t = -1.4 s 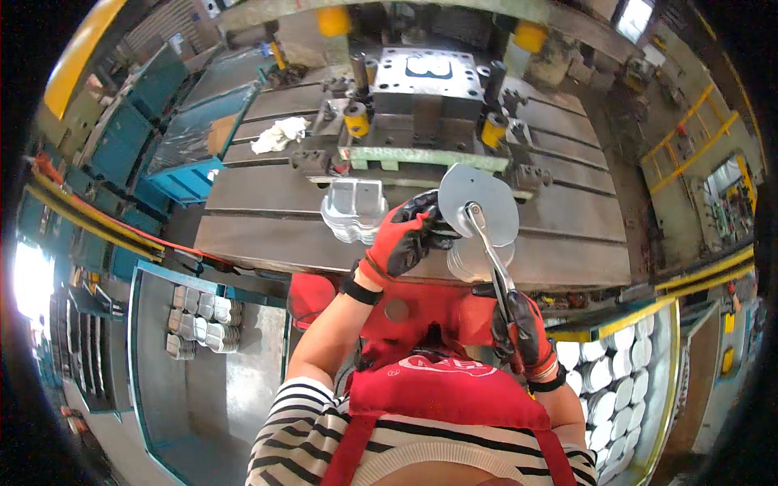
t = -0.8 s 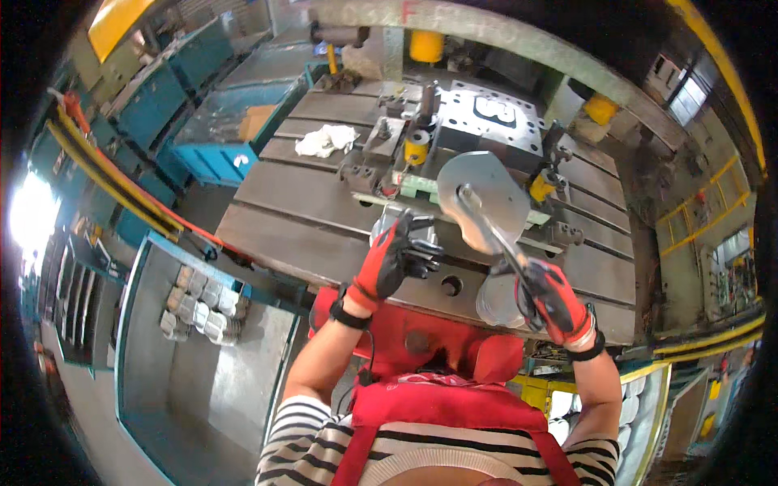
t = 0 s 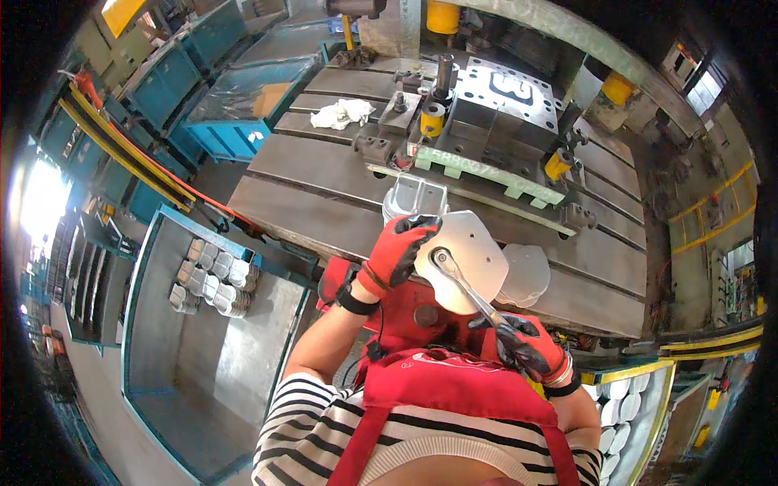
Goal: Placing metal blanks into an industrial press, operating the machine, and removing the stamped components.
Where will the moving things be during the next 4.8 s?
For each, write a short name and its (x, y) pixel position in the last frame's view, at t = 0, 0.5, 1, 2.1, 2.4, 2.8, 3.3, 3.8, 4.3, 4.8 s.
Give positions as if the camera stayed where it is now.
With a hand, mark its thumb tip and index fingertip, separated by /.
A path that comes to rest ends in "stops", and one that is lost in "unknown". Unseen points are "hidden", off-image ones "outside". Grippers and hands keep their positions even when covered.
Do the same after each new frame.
flat metal blank / stamped part: (462, 261) (454, 220) (486, 167) (509, 88) stops
long metal pliers with red handles: (486, 310) (509, 282) (521, 243) (530, 129) (545, 147) (561, 358) hidden hidden hidden (555, 354)
left hand: (431, 251)/(443, 235) (423, 235)/(424, 222) (404, 210)/(427, 196) (392, 243)/(414, 235) (329, 248)/(349, 235) (270, 291)/(261, 287) (340, 296)/(333, 283) (339, 286)/(333, 276) (306, 287)/(301, 286) (468, 85)/(470, 85)
right hand: (501, 329)/(484, 328) (513, 317)/(496, 304) (541, 266)/(519, 287) (546, 137)/(534, 133) (551, 179)/(540, 176) (551, 358)/(553, 355) (505, 354)/(506, 351) (505, 355)/(509, 354) (501, 368)/(507, 360) (549, 354)/(548, 346)

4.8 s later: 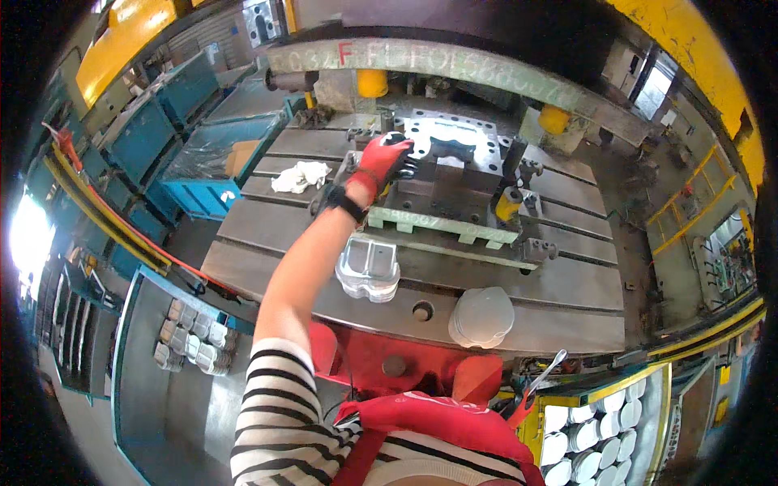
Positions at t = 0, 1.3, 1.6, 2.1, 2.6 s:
flat metal blank / stamped part: (452, 137) (372, 259) stops
long metal pliers with red handles: (535, 384) (527, 368) (527, 371) (524, 368) (535, 342)
left hand: (408, 142)/(411, 141) (342, 261)/(336, 240) (357, 275)/(353, 248) (364, 285)/(378, 267) (395, 296)/(397, 264)
right hand: (527, 386)/(527, 378) (518, 374)/(518, 365) (517, 380)/(513, 373) (518, 379)/(508, 379) (527, 362)/(523, 360)

